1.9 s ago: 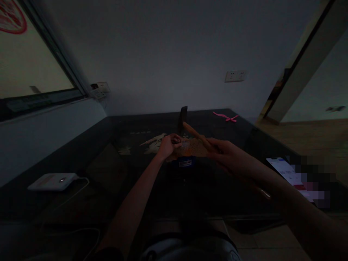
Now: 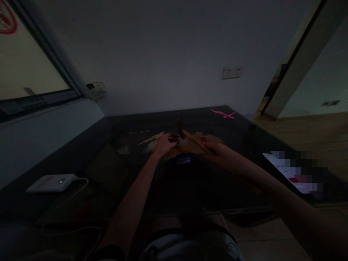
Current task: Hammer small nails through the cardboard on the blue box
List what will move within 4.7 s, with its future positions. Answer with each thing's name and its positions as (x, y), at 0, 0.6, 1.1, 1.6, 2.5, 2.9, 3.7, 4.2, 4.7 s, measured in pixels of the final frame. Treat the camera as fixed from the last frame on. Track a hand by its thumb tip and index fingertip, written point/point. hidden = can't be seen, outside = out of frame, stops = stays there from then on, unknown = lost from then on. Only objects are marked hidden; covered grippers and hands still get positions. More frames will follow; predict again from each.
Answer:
wooden-handled hammer: (203, 147) (201, 148) (200, 147) (201, 146) (199, 149) (202, 149) (219, 155) stops
left hand: (178, 143)/(178, 139) (177, 143)/(177, 137) (177, 143)/(177, 136) (177, 143)/(177, 136) (177, 143)/(177, 137) (177, 143)/(177, 136) (181, 178)/(183, 177) (183, 176)/(183, 176) (177, 151)/(178, 145)
right hand: (205, 155)/(196, 150) (202, 157)/(194, 152) (201, 158)/(193, 152) (202, 158)/(193, 150) (200, 160)/(193, 154) (201, 160)/(194, 154) (217, 170)/(212, 157) stops

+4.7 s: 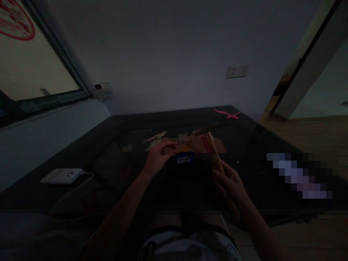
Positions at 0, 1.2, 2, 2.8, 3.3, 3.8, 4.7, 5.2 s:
wooden-handled hammer: (217, 157) (212, 157) (205, 144) (202, 146) (203, 147) (203, 145) (201, 145) (199, 146)
small nail: (178, 148) (182, 138) (182, 139) (180, 139) (180, 138) (181, 138) (180, 139) hidden
left hand: (176, 150)/(177, 144) (181, 137)/(180, 137) (182, 141)/(181, 139) (182, 142)/(181, 137) stops
right hand: (214, 171)/(211, 159) (210, 171)/(208, 159) (204, 155)/(195, 146) (203, 156)/(195, 151) (203, 158)/(195, 151) (203, 156)/(195, 151) (201, 156)/(193, 147) (200, 158)/(193, 153)

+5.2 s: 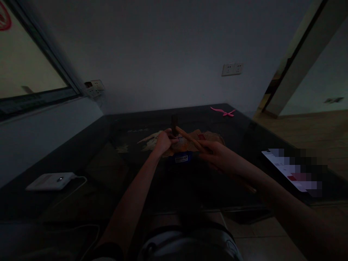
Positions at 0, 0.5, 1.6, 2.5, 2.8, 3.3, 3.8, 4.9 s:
wooden-handled hammer: (198, 145) (199, 148) (202, 145) (206, 147) (208, 153) (210, 155) (209, 157) (208, 159)
left hand: (178, 141)/(177, 134) (178, 142)/(177, 136) (179, 140)/(179, 139) (179, 142)/(179, 140) (173, 138)/(174, 130) (170, 142)/(170, 137) (172, 141)/(173, 141) (173, 141)/(172, 138)
right hand: (200, 157)/(192, 152) (200, 158)/(193, 154) (202, 157)/(193, 149) (205, 159)/(198, 148) (208, 165)/(204, 152) (209, 168)/(204, 155) (207, 169)/(203, 156) (207, 170)/(203, 158)

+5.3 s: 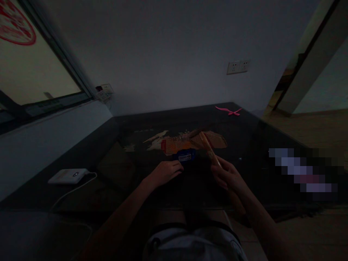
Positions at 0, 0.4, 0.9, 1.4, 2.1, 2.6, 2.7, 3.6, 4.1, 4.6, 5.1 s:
wooden-handled hammer: (213, 155) (214, 155) (213, 155) (213, 155) (213, 155) (211, 152) (211, 149) (208, 137) (205, 143) (207, 141) (208, 139)
small nail: hidden hidden (181, 148) (182, 133) (183, 134) stops
left hand: (180, 173)/(183, 172) (179, 171)/(180, 172) (179, 150)/(181, 148) (182, 133)/(181, 132) (183, 135)/(181, 133) (184, 136)/(182, 135) (184, 137)/(182, 135) (185, 139)/(184, 138) (185, 140)/(184, 138) (185, 141)/(183, 136) (185, 140)/(182, 135)
right hand: (212, 166)/(207, 155) (212, 166)/(208, 155) (212, 166)/(208, 155) (212, 166)/(208, 156) (211, 166)/(207, 155) (209, 162)/(206, 152) (209, 159)/(206, 148) (205, 149)/(197, 141) (206, 152)/(198, 143) stops

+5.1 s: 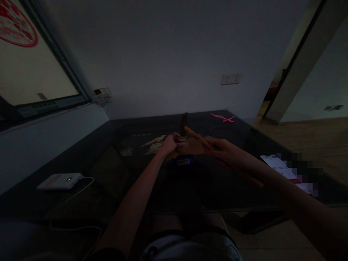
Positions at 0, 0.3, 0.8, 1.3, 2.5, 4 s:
wooden-handled hammer: (207, 144) (205, 146) (206, 145) (208, 148) (212, 161) (200, 148)
right hand: (205, 155)/(199, 150) (204, 155)/(197, 148) (205, 155)/(198, 147) (206, 158)/(200, 151) (211, 170)/(206, 160) (203, 156)/(194, 153)

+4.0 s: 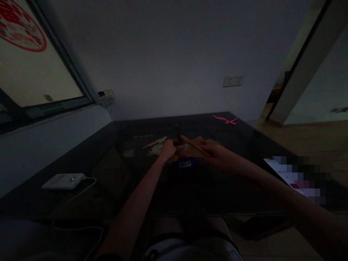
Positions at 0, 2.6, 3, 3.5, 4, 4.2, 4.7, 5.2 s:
wooden-handled hammer: (201, 149) (205, 149) (213, 157) stops
small nail: hidden hidden hidden hidden (186, 169) (182, 145) (186, 139) (186, 140)
left hand: (182, 146)/(182, 145) (182, 148)/(182, 141) (176, 154)/(179, 152) (180, 175)/(179, 175) (182, 171)/(185, 169) (181, 146)/(180, 145) (185, 141)/(185, 139) (185, 141)/(185, 140)
right hand: (204, 158)/(195, 154) (207, 160)/(198, 151) (211, 166)/(207, 155) stops

